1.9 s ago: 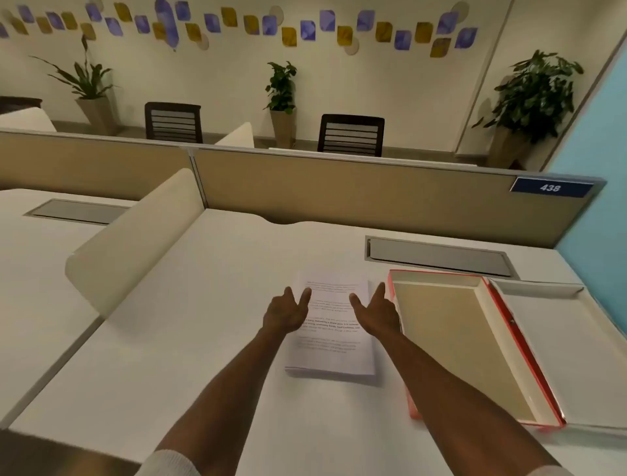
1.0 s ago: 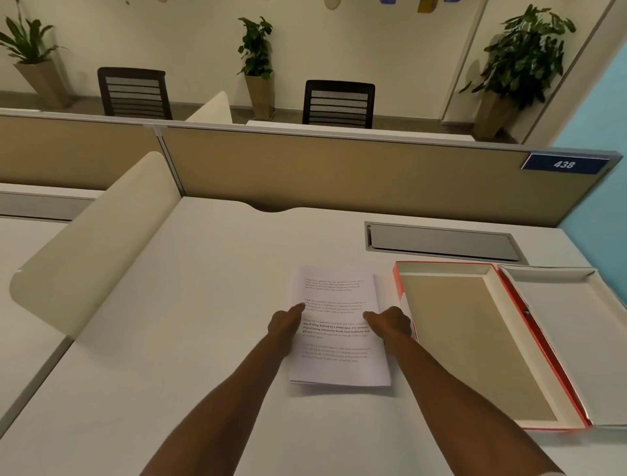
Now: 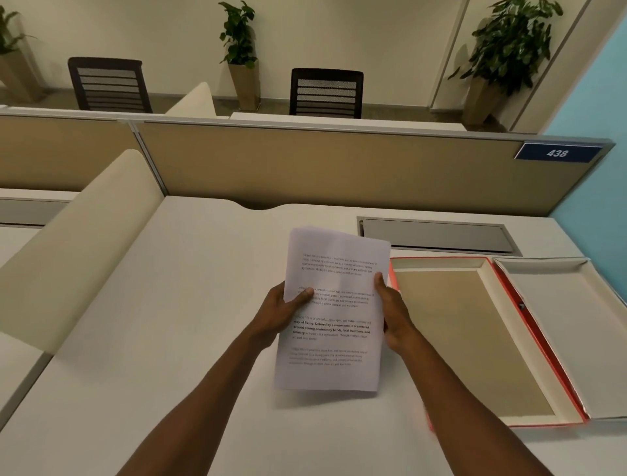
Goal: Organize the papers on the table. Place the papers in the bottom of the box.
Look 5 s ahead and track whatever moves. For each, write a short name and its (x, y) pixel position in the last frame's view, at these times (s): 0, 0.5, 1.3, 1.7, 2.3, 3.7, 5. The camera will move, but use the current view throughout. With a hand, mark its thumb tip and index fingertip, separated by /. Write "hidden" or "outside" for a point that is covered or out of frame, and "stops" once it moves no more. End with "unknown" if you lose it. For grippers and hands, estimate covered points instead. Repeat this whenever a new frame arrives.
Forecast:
stack of printed papers: (333, 309) (327, 303) (326, 323) (325, 321) (326, 324) (461, 351) outside
left hand: (311, 289)/(311, 287) (297, 299)/(294, 287) (297, 320)/(277, 294) (294, 319)/(283, 296) (287, 327)/(278, 302) (411, 318)/(413, 297) (615, 331)/(583, 308)
right hand: (375, 274)/(362, 286) (364, 290)/(367, 279) (349, 323)/(370, 293) (352, 322)/(363, 306) (357, 337)/(369, 316) (489, 334)/(484, 334) outside

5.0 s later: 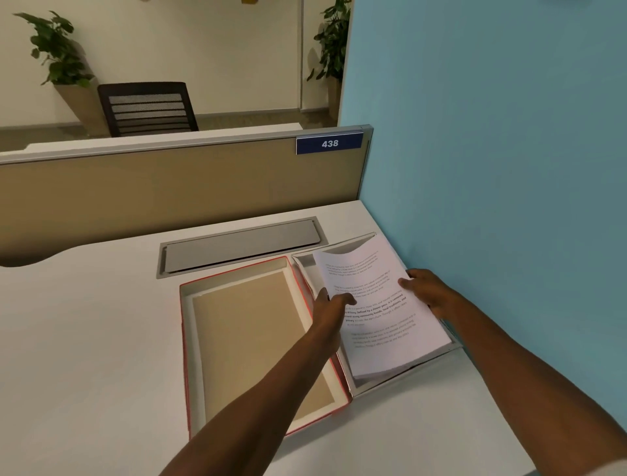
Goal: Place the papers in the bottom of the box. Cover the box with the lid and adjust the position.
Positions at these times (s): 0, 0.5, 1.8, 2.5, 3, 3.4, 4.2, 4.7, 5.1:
stack of printed papers: (377, 308) (371, 296) (372, 300) (371, 307) stops
orange box lid: (255, 343) (255, 343) (255, 343) (255, 343) (255, 343) (254, 357) (261, 332) (285, 323) (270, 317)
left hand: (354, 307)/(341, 289) (354, 294)/(342, 286) (371, 297)/(328, 290) (342, 314)/(313, 287) (220, 360)/(190, 343) (203, 370)/(186, 360) (202, 298)/(198, 281) (239, 287)/(214, 269) (223, 277)/(215, 264)
right hand: (399, 281)/(395, 280) (384, 284)/(385, 283) (390, 292)/(396, 283) (390, 291)/(398, 280) (325, 351)/(326, 339) (317, 357)/(316, 329) (324, 349)/(331, 336) (315, 326)/(324, 298) (253, 294)/(266, 257)

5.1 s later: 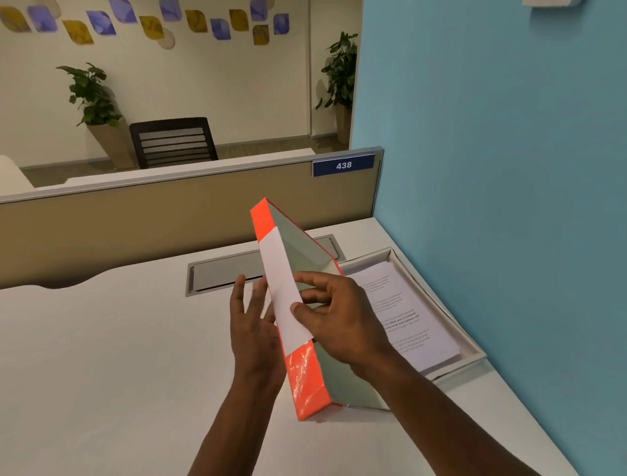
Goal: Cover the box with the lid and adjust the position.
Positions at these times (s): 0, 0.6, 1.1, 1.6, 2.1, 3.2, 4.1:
orange box lid: (309, 314) (352, 313) (380, 310) (386, 311) (390, 314) (389, 320) (387, 320)
left hand: (258, 286)/(248, 276) (304, 321)/(311, 327) (322, 320)/(313, 313) (347, 329)/(321, 306) (363, 329)/(329, 301) (354, 339)/(327, 305) (349, 337)/(333, 317)
right hand: (288, 299)/(297, 267) (392, 277)/(382, 252) (435, 282)/(432, 270) (443, 295)/(435, 288) (448, 305)/(446, 292) (438, 321)/(440, 307) (433, 324)/(442, 311)

